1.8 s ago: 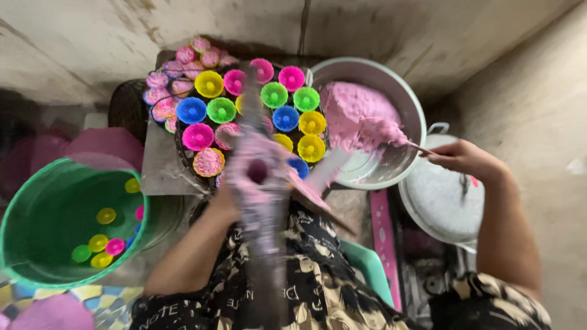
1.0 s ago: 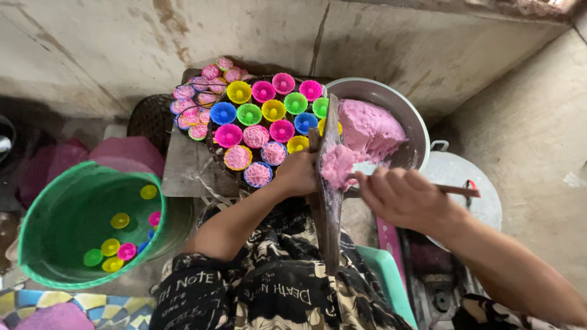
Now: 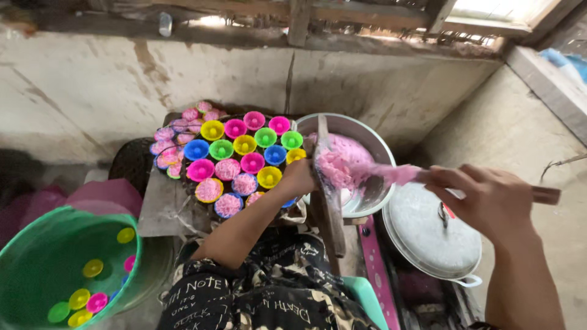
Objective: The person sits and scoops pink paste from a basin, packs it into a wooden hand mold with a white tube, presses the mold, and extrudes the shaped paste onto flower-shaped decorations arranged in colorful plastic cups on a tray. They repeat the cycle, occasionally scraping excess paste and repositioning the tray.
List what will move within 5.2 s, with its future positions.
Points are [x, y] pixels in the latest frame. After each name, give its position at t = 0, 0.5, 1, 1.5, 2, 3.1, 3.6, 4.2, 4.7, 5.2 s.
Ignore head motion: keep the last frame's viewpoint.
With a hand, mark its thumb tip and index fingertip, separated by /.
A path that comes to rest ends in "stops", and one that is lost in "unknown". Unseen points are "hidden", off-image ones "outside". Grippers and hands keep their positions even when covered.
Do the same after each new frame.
wooden press mold with metal barrel: [326, 169] [340, 172] [318, 157] [327, 150] [333, 151] [24, 235] [2, 259] [20, 240] [57, 189] [153, 155]
wooden plunger with white tube: [323, 206] [333, 211] [334, 195] [348, 180] [349, 186] [154, 224] [133, 244] [151, 234] [201, 190] [262, 215]
wooden spatula: [440, 180] [418, 169] [429, 168] [396, 173] [385, 153] [375, 188] stops
round woven tray of colorful cups: [248, 165] [248, 165] [248, 165] [248, 165] [248, 165] [265, 177] [264, 176] [273, 209] [269, 208] [248, 202]
left hand: [322, 183]/[318, 171] [336, 181]/[333, 169] [319, 166]/[318, 157] [326, 155]/[324, 146] [329, 152]/[332, 142] [77, 233]/[55, 208] [51, 260]/[38, 238] [69, 243]/[52, 219] [115, 192]/[97, 162] [177, 166]/[187, 138]
right hand: [427, 184]/[437, 172] [400, 174]/[406, 168] [419, 166]/[423, 156] [394, 173]/[402, 167] [376, 151]/[384, 146] [296, 235]/[289, 226] [298, 200]/[289, 200] [301, 282]/[297, 270] [349, 245]/[339, 241] [345, 207]/[262, 229]

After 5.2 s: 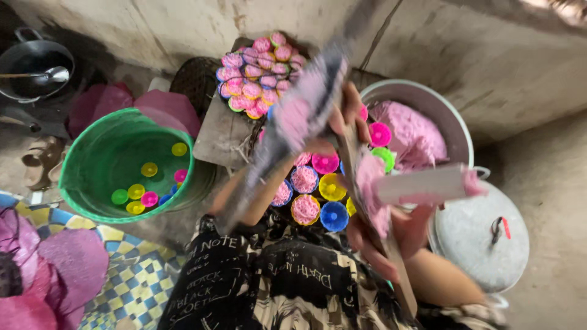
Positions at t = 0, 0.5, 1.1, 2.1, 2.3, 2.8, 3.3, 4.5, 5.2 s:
wooden press mold with metal barrel: [298, 115] [321, 137] [340, 143] [359, 152] [349, 153] [356, 151] [344, 144] [350, 176] [350, 178]
wooden plunger with white tube: [371, 192] [411, 143] [378, 147] [386, 139] [375, 139] [380, 145] [367, 147] [368, 171] [366, 174]
left hand: [315, 130]/[332, 106] [323, 151]/[321, 129] [335, 158]/[333, 143] [306, 44]/[342, 41] [297, 49]/[329, 48] [304, 49]/[331, 55] [298, 49]/[323, 58] [300, 83]/[332, 82] [298, 82]/[328, 89]
right hand: [442, 206]/[358, 200] [385, 177]/[436, 113] [374, 195]/[404, 133] [424, 177]/[394, 182] [413, 181]/[388, 183] [408, 177]/[396, 183] [390, 183]/[385, 177] [408, 205]/[397, 221] [399, 209]/[391, 210]

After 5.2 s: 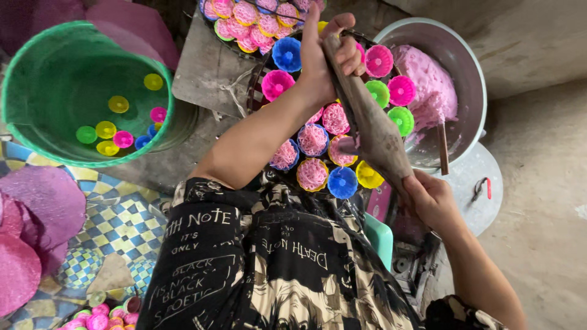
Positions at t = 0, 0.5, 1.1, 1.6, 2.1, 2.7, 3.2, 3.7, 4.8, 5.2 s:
wooden press mold with metal barrel: [360, 142] [393, 149] [418, 170] [361, 121] [280, 33] [288, 30] [280, 65] [412, 123] [434, 133] [431, 150]
wooden plunger with white tube: [381, 139] [413, 137] [458, 215] [414, 138] [379, 76] [361, 89] [370, 110] [425, 172] [434, 169] [427, 180]
wooden spatula: [443, 144] [443, 144] [443, 144] [443, 144] [441, 132] [433, 122] [413, 135] [534, 145] outside [579, 192]
left hand: [311, 7]/[352, 23] [355, 14]/[404, 38] [393, 171]/[401, 163] [366, 140]/[380, 111] [310, 59]/[307, 34] [302, 65]/[305, 45] [307, 94]/[306, 69] [413, 149]/[417, 127] [424, 138]/[428, 125] [420, 154]/[430, 139]
right hand: [408, 179]/[397, 177] [440, 191]/[419, 195] [434, 189]/[466, 181] unknown

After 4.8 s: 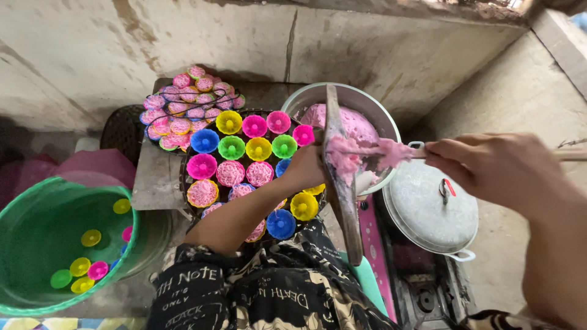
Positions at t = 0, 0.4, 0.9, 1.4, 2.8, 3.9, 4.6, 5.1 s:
wooden press mold with metal barrel: [338, 160] [341, 174] [328, 148] [325, 142] [274, 127] [209, 131] [312, 157] [305, 163]
wooden plunger with white tube: [353, 188] [350, 199] [352, 186] [348, 185] [318, 190] [266, 209] [336, 120] [325, 104]
wooden spatula: [436, 154] [425, 160] [415, 138] [390, 162] [373, 139] [329, 237] [350, 174] [344, 173]
left hand: [332, 167]/[331, 157] [333, 180]/[336, 167] [326, 157]/[327, 145] [323, 149]/[321, 136] [297, 156]/[301, 145] [224, 164]/[224, 155] [312, 155]/[313, 126] [310, 148]/[307, 131]
right hand: [433, 163]/[439, 148] [383, 171]/[384, 167] [421, 153]/[427, 146] [376, 164]/[384, 157] [374, 143]/[378, 137] [340, 238]/[343, 226] [358, 184]/[358, 180] [359, 184]/[359, 178]

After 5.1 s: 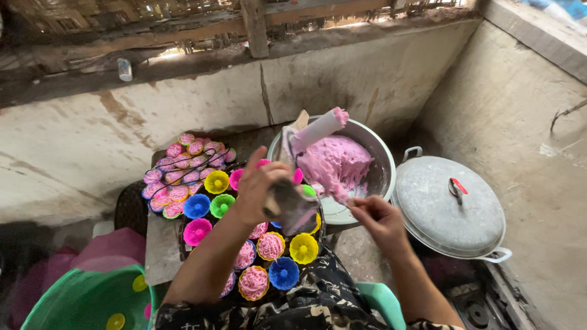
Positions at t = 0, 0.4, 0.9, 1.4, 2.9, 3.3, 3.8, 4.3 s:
wooden press mold with metal barrel: [292, 207] [150, 207] [237, 265] [252, 242] [315, 265] [298, 255] [293, 266] [298, 276]
wooden plunger with white tube: [295, 147] [256, 172] [347, 224] [292, 245] [347, 245] [327, 243] [319, 258] [318, 258]
left hand: [292, 191]/[285, 176] [200, 196]/[181, 189] [251, 259]/[255, 215] [255, 263]/[253, 246] [227, 179]/[249, 178] [214, 175]/[234, 181] [210, 186]/[231, 197] [203, 188]/[236, 191]
right hand: [358, 211]/[356, 204] [373, 180]/[370, 167] [372, 252]/[315, 224] [298, 288]/[290, 235] [413, 279]/[393, 275] [391, 280]/[379, 284] [373, 303]/[363, 280] [390, 312]/[370, 309]

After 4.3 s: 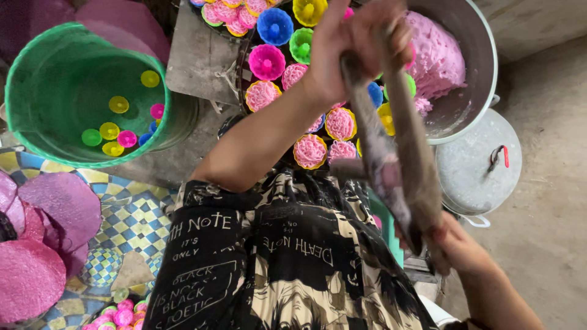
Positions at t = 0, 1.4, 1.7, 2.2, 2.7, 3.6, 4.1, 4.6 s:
wooden press mold with metal barrel: [381, 165] [380, 149] [385, 148] [413, 103] [402, 167] [237, 3] outside outside
wooden plunger with white tube: [417, 160] [406, 151] [411, 152] [437, 103] [431, 137] [369, 32] [304, 43] [313, 38]
wooden spatula: [445, 115] [445, 115] [445, 115] [445, 115] [445, 115] [445, 115] [436, 116] [461, 73]
left hand: outside/[382, 29] [367, 3]/[393, 25] [371, 0]/[395, 29] [411, 115]/[425, 85] [401, 151]/[406, 139] [281, 29]/[280, 10] [223, 30]/[226, 6] [237, 14]/outside
right hand: [441, 234]/[406, 218] [427, 200]/[416, 206] [430, 199]/[426, 211] [446, 164]/[413, 158] [430, 149]/[455, 113] [422, 79]/[435, 67] [420, 115]/[422, 112] [438, 77]/[436, 71]

